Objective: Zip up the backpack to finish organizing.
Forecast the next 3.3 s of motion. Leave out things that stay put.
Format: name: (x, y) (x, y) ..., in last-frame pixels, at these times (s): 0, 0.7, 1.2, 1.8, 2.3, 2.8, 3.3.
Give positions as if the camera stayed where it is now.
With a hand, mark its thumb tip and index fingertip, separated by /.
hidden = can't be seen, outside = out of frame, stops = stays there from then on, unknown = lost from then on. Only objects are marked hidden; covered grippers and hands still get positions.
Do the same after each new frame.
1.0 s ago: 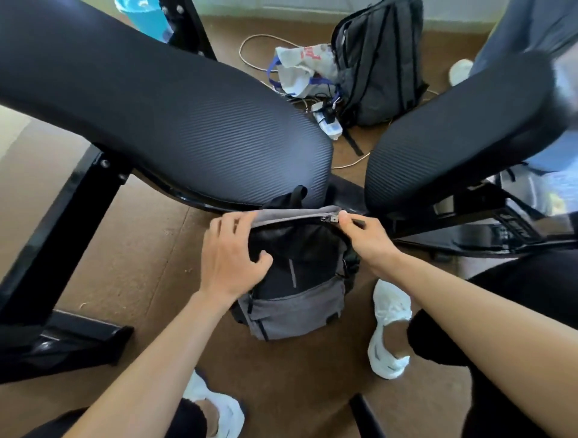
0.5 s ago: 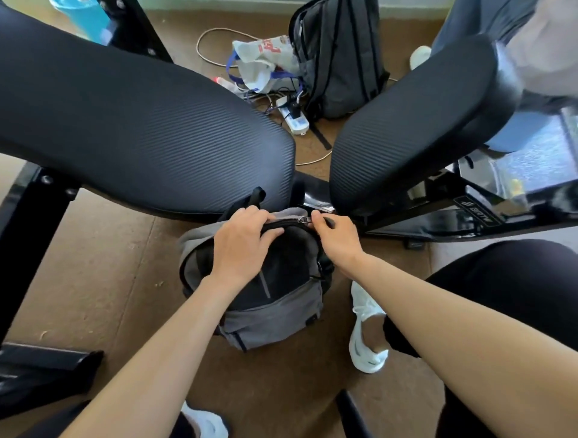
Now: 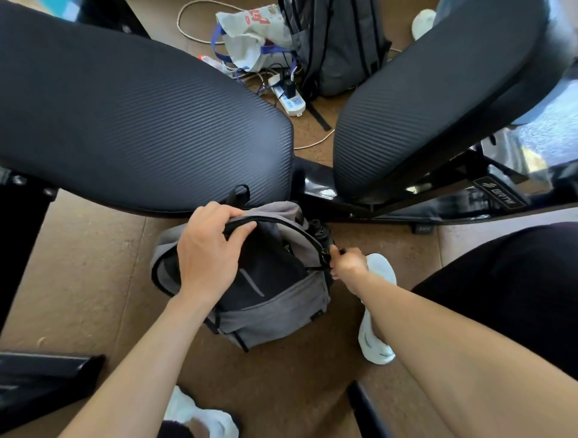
left hand: (248, 222)/(239, 219) (260, 222)/(252, 214) (256, 220)/(252, 208) (245, 231)/(243, 209) (208, 297)/(216, 295) (221, 300)/(223, 304) (199, 285)/(204, 284)
right hand: (331, 245)/(333, 264) (312, 267)/(310, 267) (308, 265)/(308, 279) (301, 222)/(314, 220) (233, 266)/(211, 223) (221, 240)/(215, 232) (224, 236)/(226, 233)

